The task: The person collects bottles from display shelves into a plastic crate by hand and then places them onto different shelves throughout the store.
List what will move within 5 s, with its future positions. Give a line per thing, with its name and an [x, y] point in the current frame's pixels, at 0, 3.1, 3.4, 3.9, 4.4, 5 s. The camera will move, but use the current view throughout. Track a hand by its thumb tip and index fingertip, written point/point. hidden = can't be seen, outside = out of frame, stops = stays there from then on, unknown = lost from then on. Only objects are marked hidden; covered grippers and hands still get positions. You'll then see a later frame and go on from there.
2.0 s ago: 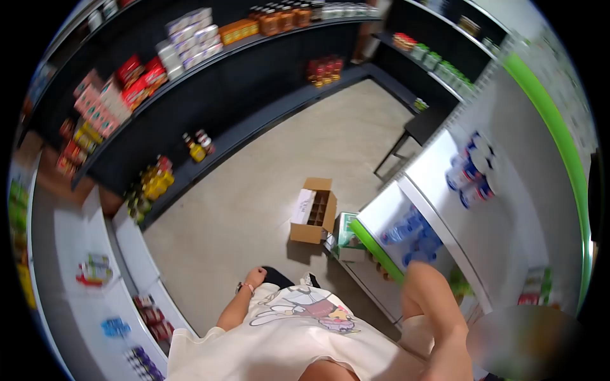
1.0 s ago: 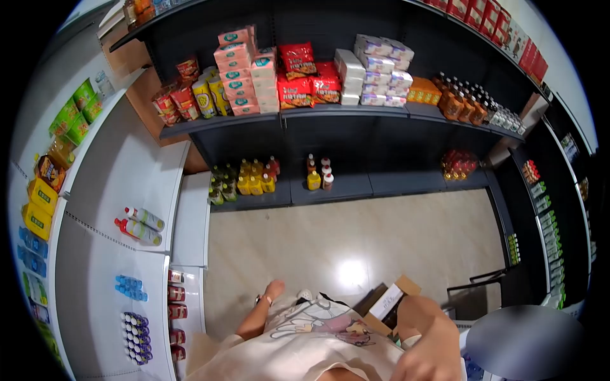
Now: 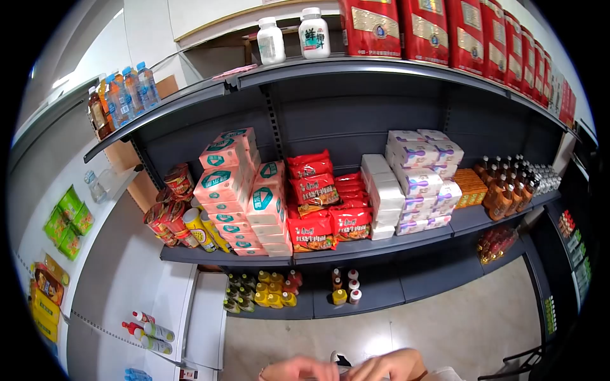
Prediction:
pink tissue pack with teal logo: [265, 203] [265, 203] [265, 203] [265, 203] [268, 207] [273, 316]
left hand: outside [161, 300]/[175, 306] [158, 281]/[168, 285] [252, 240]/[250, 233] [275, 226]/[258, 223] [276, 340]/[259, 343]
right hand: outside [284, 301]/[270, 317] [284, 269]/[261, 282] [286, 205]/[287, 196] [281, 196]/[283, 187] [287, 303]/[279, 285]

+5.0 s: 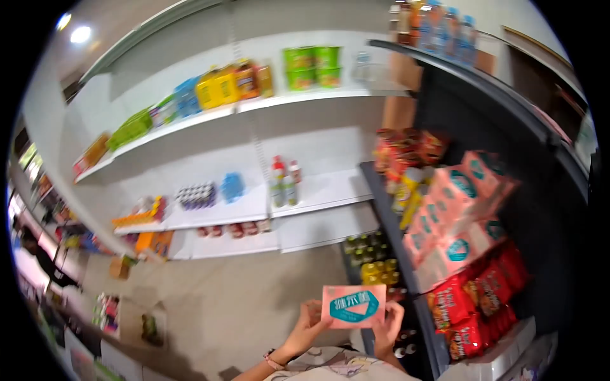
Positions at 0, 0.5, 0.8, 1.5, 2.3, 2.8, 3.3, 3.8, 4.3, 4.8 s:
pink tissue pack with teal logo: [354, 307] [176, 327] [176, 337] [199, 314] [426, 277] [460, 244] [464, 245] [464, 245] hidden hidden
left hand: [329, 320]/[321, 304] [171, 346]/[164, 341] [168, 352]/[157, 351] [182, 323]/[178, 323] [412, 289]/[409, 289] [444, 262]/[447, 258] [294, 327]/[300, 326] [203, 342]/[210, 340] [162, 346]/[167, 343] [112, 314]/[116, 313]
right hand: [372, 320]/[389, 306] [187, 321]/[188, 310] [175, 319]/[178, 316] [204, 306]/[209, 301] [448, 282]/[464, 270] [449, 268]/[476, 253] [404, 267]/[419, 253] [183, 305]/[176, 303] [156, 304]/[151, 305] [103, 279]/[101, 281]

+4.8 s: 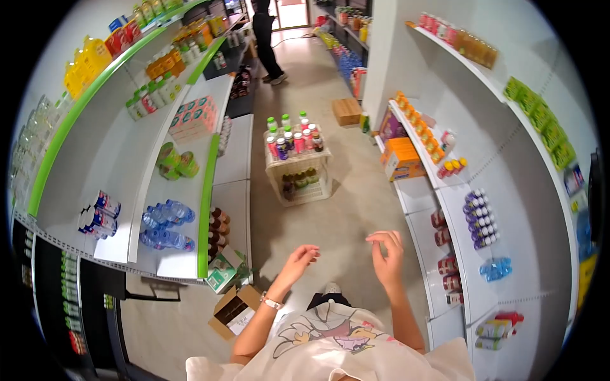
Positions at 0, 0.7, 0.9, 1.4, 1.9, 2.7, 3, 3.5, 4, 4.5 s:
dark drink bottle with gold cap: [317, 143] [317, 143] [317, 143] [317, 143] [317, 143] [318, 140] [315, 143] [351, 163] [411, 112] [459, 85]
left hand: [312, 252]/[318, 251] [289, 196]/[293, 198] [276, 157]/[279, 158] [284, 150]/[287, 153] [313, 133]/[312, 135] [323, 134]/[325, 135] [317, 141]/[314, 140] [350, 166]/[351, 164] [410, 115]/[413, 109] [451, 80]/[455, 73]
right hand: [376, 243]/[371, 242] [319, 198]/[321, 191] [301, 162]/[303, 157] [301, 152]/[305, 149] [321, 131]/[324, 129] [322, 137]/[323, 129] [320, 141]/[323, 134] [355, 140]/[362, 139] [416, 101]/[426, 101] [454, 75]/[468, 77]

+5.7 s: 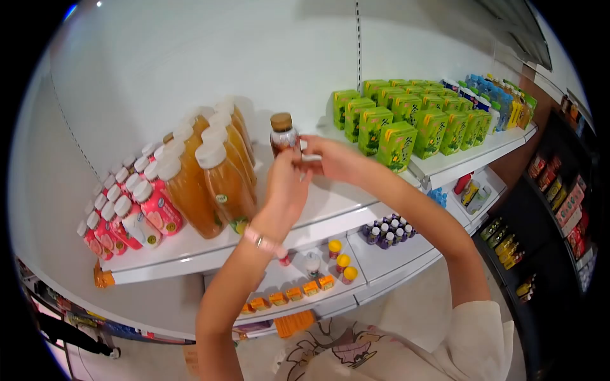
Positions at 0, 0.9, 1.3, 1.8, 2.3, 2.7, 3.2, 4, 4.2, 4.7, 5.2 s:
dark drink bottle with gold cap: [284, 138] [268, 124] stops
left hand: [297, 153]/[297, 148] [279, 119]/[269, 123] [283, 119]/[266, 123] [375, 139]/[350, 126] [419, 340]/[406, 335] outside outside unknown
right hand: [304, 152]/[292, 141] [283, 123]/[272, 127] [328, 150]/[309, 145] [411, 216]/[381, 196] [448, 349]/[417, 352] outside outside unknown

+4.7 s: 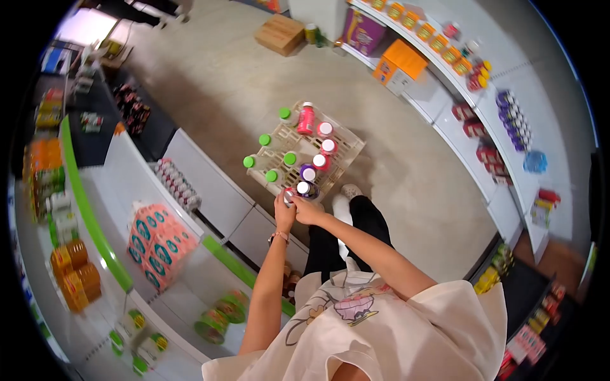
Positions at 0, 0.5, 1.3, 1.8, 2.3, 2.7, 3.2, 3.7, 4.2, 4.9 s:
pink drink bottle with white cap: [290, 196] [293, 223] [483, 230] [529, 165] [539, 79] [539, 46] hidden hidden hidden hidden
left hand: [294, 201]/[282, 189] [297, 226]/[288, 218] [503, 243]/[514, 231] [539, 157]/[540, 149] [547, 81]/[549, 65] [539, 44]/[541, 33] unknown
right hand: [295, 213]/[289, 196] [313, 234]/[307, 213] [484, 244]/[494, 225] [546, 166]/[548, 161] [549, 77]/[548, 75] unknown

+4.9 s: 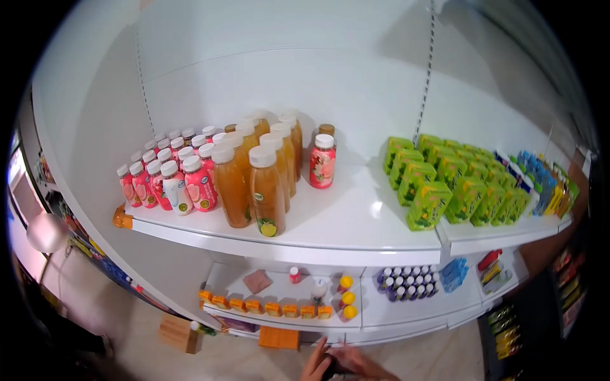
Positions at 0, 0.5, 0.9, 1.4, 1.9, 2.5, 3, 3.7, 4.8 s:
left hand: [324, 356]/[324, 344] outside/[349, 356] outside/[446, 371] outside unknown
right hand: [342, 349]/[334, 340] outside/[325, 371] outside outside unknown

